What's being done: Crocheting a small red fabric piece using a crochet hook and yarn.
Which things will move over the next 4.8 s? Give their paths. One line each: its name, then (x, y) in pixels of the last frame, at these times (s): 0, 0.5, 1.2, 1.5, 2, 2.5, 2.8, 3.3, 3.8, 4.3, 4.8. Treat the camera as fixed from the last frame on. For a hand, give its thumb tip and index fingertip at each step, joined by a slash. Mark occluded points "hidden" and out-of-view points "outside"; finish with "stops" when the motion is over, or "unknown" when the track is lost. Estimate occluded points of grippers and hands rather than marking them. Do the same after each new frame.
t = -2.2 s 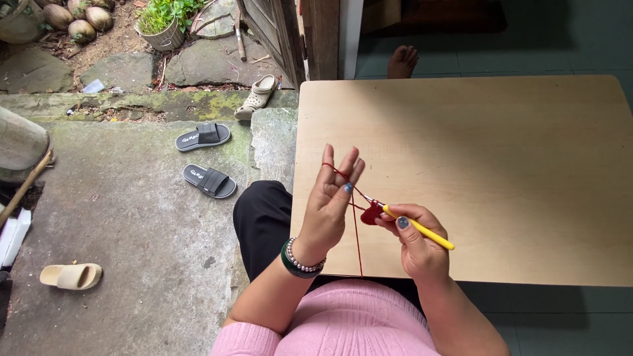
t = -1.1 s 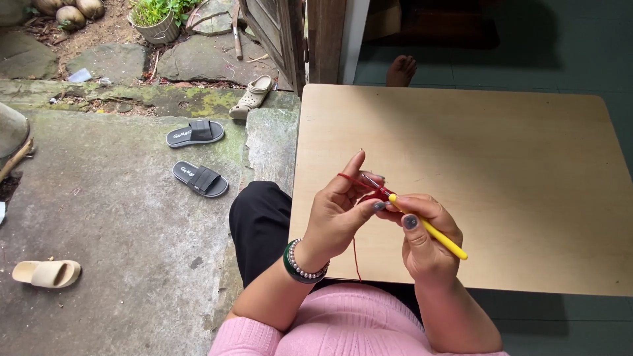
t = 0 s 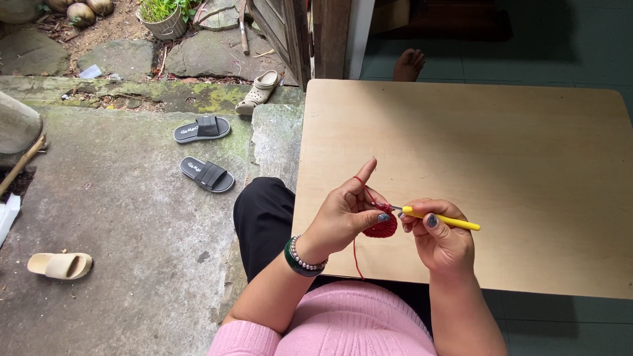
yellow-handled crochet hook: (431, 218) (419, 237) (422, 235) (419, 229) (446, 238) (449, 248) (453, 251) (461, 244) (452, 235) (427, 221) (428, 221)
small red crochet piece with yarn: (381, 223) (382, 217) (384, 207) (389, 209) (375, 222) (373, 224) (372, 224) (374, 223) (377, 225) (383, 215) (386, 216)
left hand: (387, 217)/(373, 162) (383, 209)/(359, 155) (385, 203)/(353, 157) (387, 209)/(366, 157) (388, 227)/(384, 167) (385, 236)/(394, 178) (384, 237)/(395, 182) (387, 233)/(402, 200) (391, 231)/(400, 210) (392, 219)/(394, 188) (386, 218)/(389, 188)
right hand: (428, 218)/(416, 210) (408, 236)/(402, 225) (410, 231)/(409, 217) (411, 234)/(408, 221) (438, 245)/(427, 238) (442, 252)/(431, 251) (446, 255)/(434, 257) (458, 250)/(442, 245) (456, 241)/(439, 238) (432, 220)/(420, 210) (432, 222)/(422, 209)

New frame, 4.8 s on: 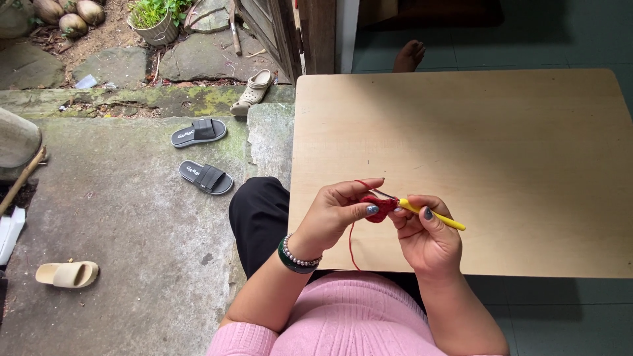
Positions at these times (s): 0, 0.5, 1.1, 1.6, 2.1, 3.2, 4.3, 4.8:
yellow-handled crochet hook: (420, 211) (415, 218) (419, 210) (441, 210) (430, 206) (415, 216) (443, 220) (414, 235)
small red crochet piece with yarn: (378, 208) (372, 210) (377, 218) (366, 217) (371, 219) (374, 204) (369, 220) (381, 205)
left hand: (377, 210)/(380, 179) (381, 216)/(374, 173) (385, 220)/(387, 187) (372, 218)/(378, 185) (373, 217)/(380, 182) (373, 209)/(368, 164) (371, 221)/(385, 192) (377, 211)/(383, 178)
right hand: (425, 212)/(415, 199) (414, 216)/(405, 207) (432, 210)/(416, 208) (444, 211)/(427, 208) (436, 205)/(419, 201) (412, 214)/(403, 202) (439, 220)/(422, 218) (403, 231)/(397, 217)

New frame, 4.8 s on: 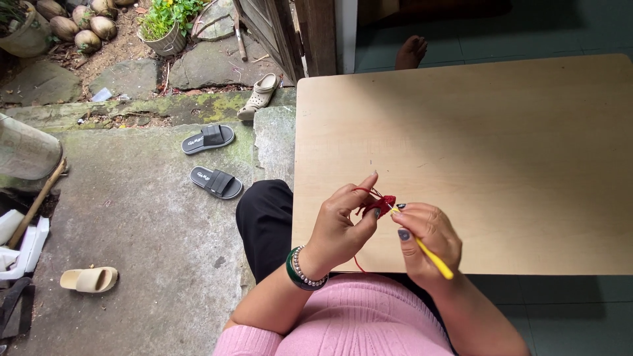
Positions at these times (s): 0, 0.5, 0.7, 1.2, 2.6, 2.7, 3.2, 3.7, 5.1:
yellow-handled crochet hook: (413, 235) (406, 243) (417, 250) (435, 238) (416, 217) (415, 216) (413, 216) (437, 232) (421, 215)
small red crochet piece with yarn: (380, 206) (364, 220) (363, 213) (367, 214) (375, 215) (374, 211) (378, 199) (374, 226) (377, 211)
left hand: (376, 212)/(380, 178) (359, 218)/(377, 186) (368, 213)/(365, 216) (363, 213)/(379, 185) (385, 218)/(384, 194) (384, 211)/(383, 186) (384, 200)/(377, 176) (384, 230)/(391, 208) (389, 219)/(390, 209)
right hand: (402, 232)/(395, 217) (392, 246)/(386, 235) (406, 250)/(395, 240) (430, 239)/(411, 232) (419, 208)/(403, 203) (416, 207)/(402, 199) (413, 206)/(400, 197) (422, 235)/(411, 226) (423, 206)/(410, 202)

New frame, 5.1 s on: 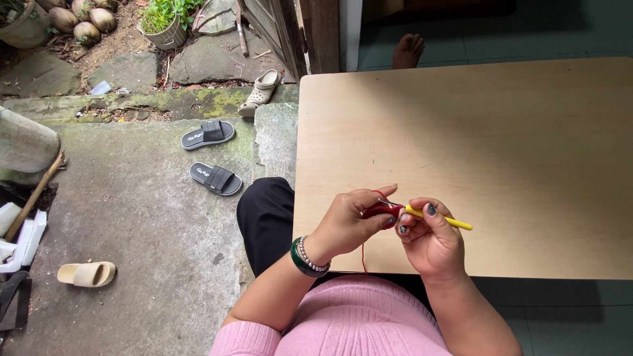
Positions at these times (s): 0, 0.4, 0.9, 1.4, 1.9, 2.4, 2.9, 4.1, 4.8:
yellow-handled crochet hook: (426, 216) (425, 214) (446, 226) (459, 236) (419, 216) (428, 223) (428, 211) (420, 249) (420, 251)
small red crochet piece with yarn: (382, 212) (383, 203) (376, 225) (373, 225) (381, 207) (382, 207) (385, 220) (381, 209) (371, 212)
left hand: (394, 220)/(395, 210) (392, 203)/(387, 175) (386, 232)/(391, 193) (377, 230)/(388, 220) (392, 215)/(397, 198) (385, 209)/(388, 192) (396, 224)/(399, 202) (384, 213)/(390, 204) (372, 215)/(381, 209)
right hand: (428, 206)/(415, 202) (426, 206)/(415, 197) (431, 230)/(421, 222) (448, 240)/(432, 236) (419, 212)/(407, 206) (421, 214)/(412, 205) (438, 205)/(424, 206) (407, 236)/(400, 225) (402, 245)/(395, 234)

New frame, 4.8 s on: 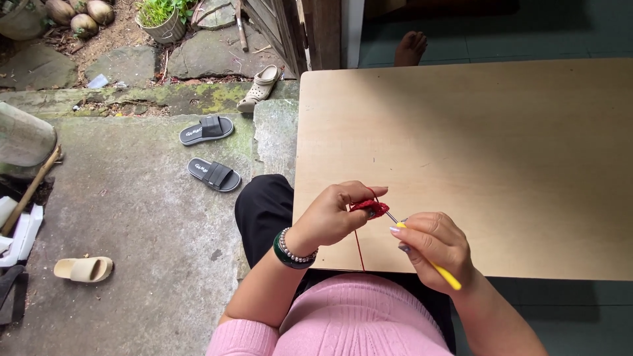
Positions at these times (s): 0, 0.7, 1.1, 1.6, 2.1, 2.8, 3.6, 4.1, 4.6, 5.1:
yellow-handled crochet hook: (420, 248) (423, 208) (414, 211) (416, 199) (417, 208) (412, 214) (438, 239) (450, 241) (424, 212) (421, 212)
small red crochet piece with yarn: (371, 209) (384, 213) (371, 206) (370, 200) (372, 204) (372, 206) (367, 223) (371, 222) (383, 214) (380, 215)
left hand: (372, 212)/(381, 206) (387, 219)/(395, 204) (381, 206)/(383, 196) (386, 206)/(385, 194) (383, 207)/(381, 185) (385, 210)/(385, 189) (378, 234)/(387, 208) (370, 226)/(386, 213) (397, 221)/(400, 197) (392, 215)/(391, 180)
right hand: (402, 242)/(395, 231) (423, 201)/(410, 197) (412, 203)/(398, 199) (411, 192)/(398, 184) (416, 202)/(401, 193) (416, 209)/(402, 198) (426, 244)/(414, 237) (437, 245)/(425, 239) (427, 206)/(414, 198) (426, 206)/(414, 200)

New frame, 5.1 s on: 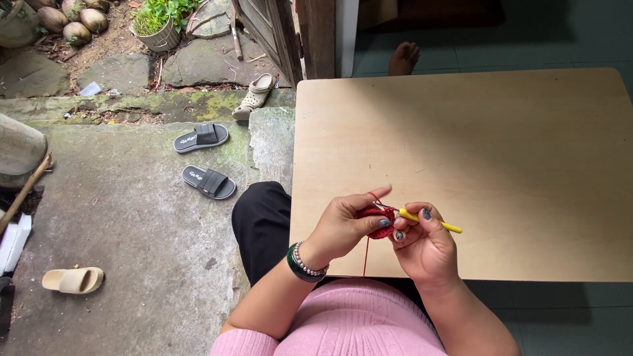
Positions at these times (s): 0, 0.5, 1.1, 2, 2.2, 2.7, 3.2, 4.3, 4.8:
yellow-handled crochet hook: (418, 219) (429, 212) (426, 210) (425, 219) (426, 225) (453, 238) (434, 221) (438, 217) (440, 218)
small red crochet piece with yarn: (379, 222) (381, 194) (382, 203) (383, 204) (383, 215) (375, 222) (382, 219) (392, 218) (391, 214)
left hand: (391, 221)/(389, 188) (395, 193)/(391, 147) (389, 203)/(388, 151) (388, 202)/(370, 158) (386, 215)/(375, 162) (381, 227)/(383, 174) (386, 221)/(386, 169) (391, 221)/(386, 174) (390, 218)/(380, 167)
right hand: (423, 212)/(411, 206) (431, 207)/(419, 198) (431, 207)/(420, 198) (427, 219)/(418, 206) (434, 228)/(421, 217) (441, 245)/(431, 238) (436, 221)/(421, 215) (443, 216)/(432, 209) (444, 217)/(435, 209)

